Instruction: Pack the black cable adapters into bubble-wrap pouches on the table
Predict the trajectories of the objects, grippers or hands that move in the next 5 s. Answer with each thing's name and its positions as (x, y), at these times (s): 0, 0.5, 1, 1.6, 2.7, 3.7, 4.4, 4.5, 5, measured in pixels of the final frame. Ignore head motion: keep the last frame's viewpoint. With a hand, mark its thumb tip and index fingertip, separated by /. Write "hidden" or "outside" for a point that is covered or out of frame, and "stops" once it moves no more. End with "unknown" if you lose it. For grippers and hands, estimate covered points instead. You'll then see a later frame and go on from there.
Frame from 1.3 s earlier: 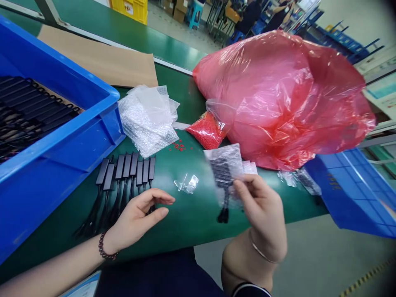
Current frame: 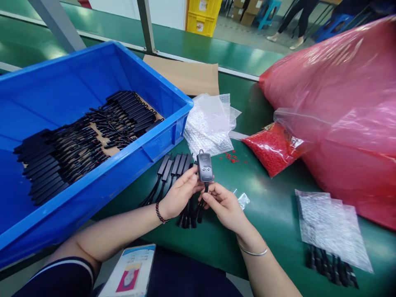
black cable adapter: (205, 168) (206, 172) (206, 172) (206, 173) (206, 174) (209, 178) (213, 188) (214, 190) (215, 190)
left hand: (197, 176)/(203, 167) (199, 176)/(204, 167) (199, 176)/(204, 167) (199, 176)/(204, 167) (200, 177)/(204, 168) (201, 179)/(205, 167) (208, 189)/(208, 173) (209, 191)/(209, 175) (213, 201)/(212, 180)
right hand: (205, 194)/(204, 197) (200, 196)/(203, 200) (199, 198)/(202, 201) (197, 200)/(201, 201) (198, 199)/(202, 201) (200, 200)/(196, 201) (222, 189)/(223, 183) (223, 189)/(221, 182) (222, 190)/(218, 183)

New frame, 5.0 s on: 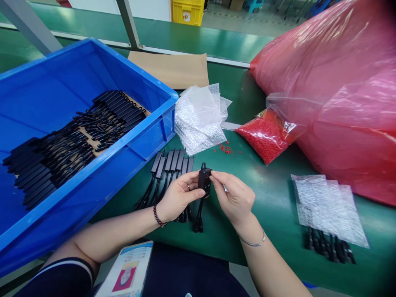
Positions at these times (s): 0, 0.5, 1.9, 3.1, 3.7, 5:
black cable adapter: (204, 182) (205, 182) (206, 182) (203, 176) (202, 175) (265, 156)
left hand: (206, 193)/(205, 173) (206, 195)/(205, 174) (207, 195)/(207, 173) (199, 179)/(203, 167) (198, 179)/(203, 166) (208, 119)/(210, 122)
right hand: (215, 181)/(209, 175) (214, 181)/(212, 180) (216, 181)/(222, 178) (241, 183)/(252, 191) (241, 183)/(241, 181) (246, 175)/(238, 173)

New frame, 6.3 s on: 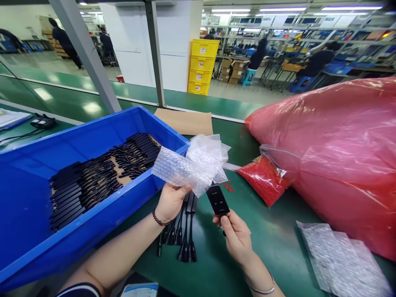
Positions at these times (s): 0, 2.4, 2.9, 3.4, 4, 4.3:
black cable adapter: (217, 200) hidden hidden (366, 230) (312, 255) (307, 253)
bubble-wrap pouch: (181, 172) hidden hidden (388, 241) (322, 256) (313, 253)

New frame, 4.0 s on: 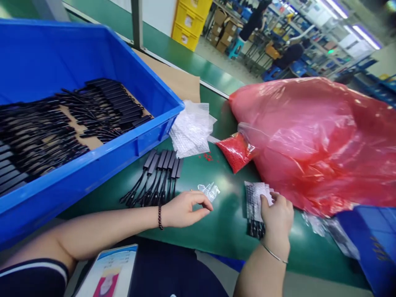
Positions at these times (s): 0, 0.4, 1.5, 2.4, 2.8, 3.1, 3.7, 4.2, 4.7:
black cable adapter: (179, 168) (179, 168) (186, 165) (198, 160) (198, 160) (197, 162) (196, 170) (199, 175) (199, 175)
left hand: (208, 211)/(212, 212) (207, 233)/(213, 240) (194, 164)/(191, 157) (195, 166)/(195, 159) (194, 166)/(195, 159) (195, 168)/(189, 150) (198, 171)/(199, 160) (201, 178)/(202, 162) (201, 178)/(203, 164)
right hand: (261, 193)/(268, 191) (176, 186)/(177, 190) (198, 183)/(183, 185) (194, 177)/(186, 175) (193, 177)/(185, 176) (188, 180)/(185, 181) (203, 177)/(208, 169) (207, 176)/(208, 171) (207, 175)/(207, 174)

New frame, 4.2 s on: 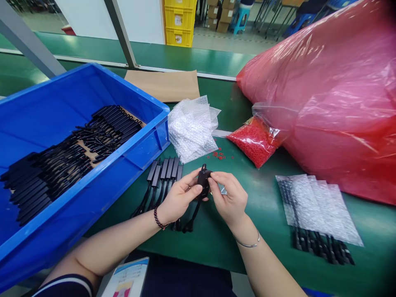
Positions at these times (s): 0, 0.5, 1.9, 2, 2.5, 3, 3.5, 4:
black cable adapter: (204, 182) (203, 182) (204, 182) (204, 182) (204, 182) (205, 183) (206, 183) (197, 173)
clear protective film: hidden hidden hidden hidden hidden (213, 189) (214, 190) (233, 194)
left hand: (202, 187)/(204, 167) (203, 187)/(205, 169) (204, 190)/(206, 170) (203, 190)/(206, 170) (203, 190)/(205, 170) (205, 194)/(207, 172) (205, 192)/(207, 171) (195, 176)/(194, 160)
right hand: (212, 183)/(210, 178) (213, 181)/(211, 181) (214, 183)/(214, 180) (214, 183)/(215, 178) (213, 183)/(214, 182) (217, 181)/(218, 179) (218, 187)/(219, 189) (243, 187)/(244, 188)

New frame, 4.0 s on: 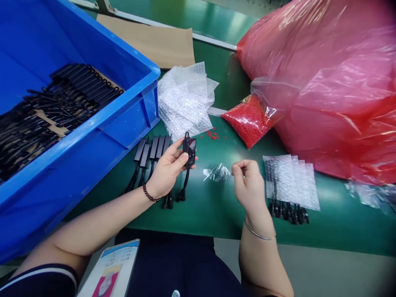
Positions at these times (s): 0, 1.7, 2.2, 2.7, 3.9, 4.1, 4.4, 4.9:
black cable adapter: (189, 152) hidden hidden hidden (206, 156) (194, 159) (187, 152) (176, 152)
bubble-wrap pouch: (189, 97) hidden (187, 126) (208, 169) (132, 120) (145, 123) (169, 122) (165, 132)

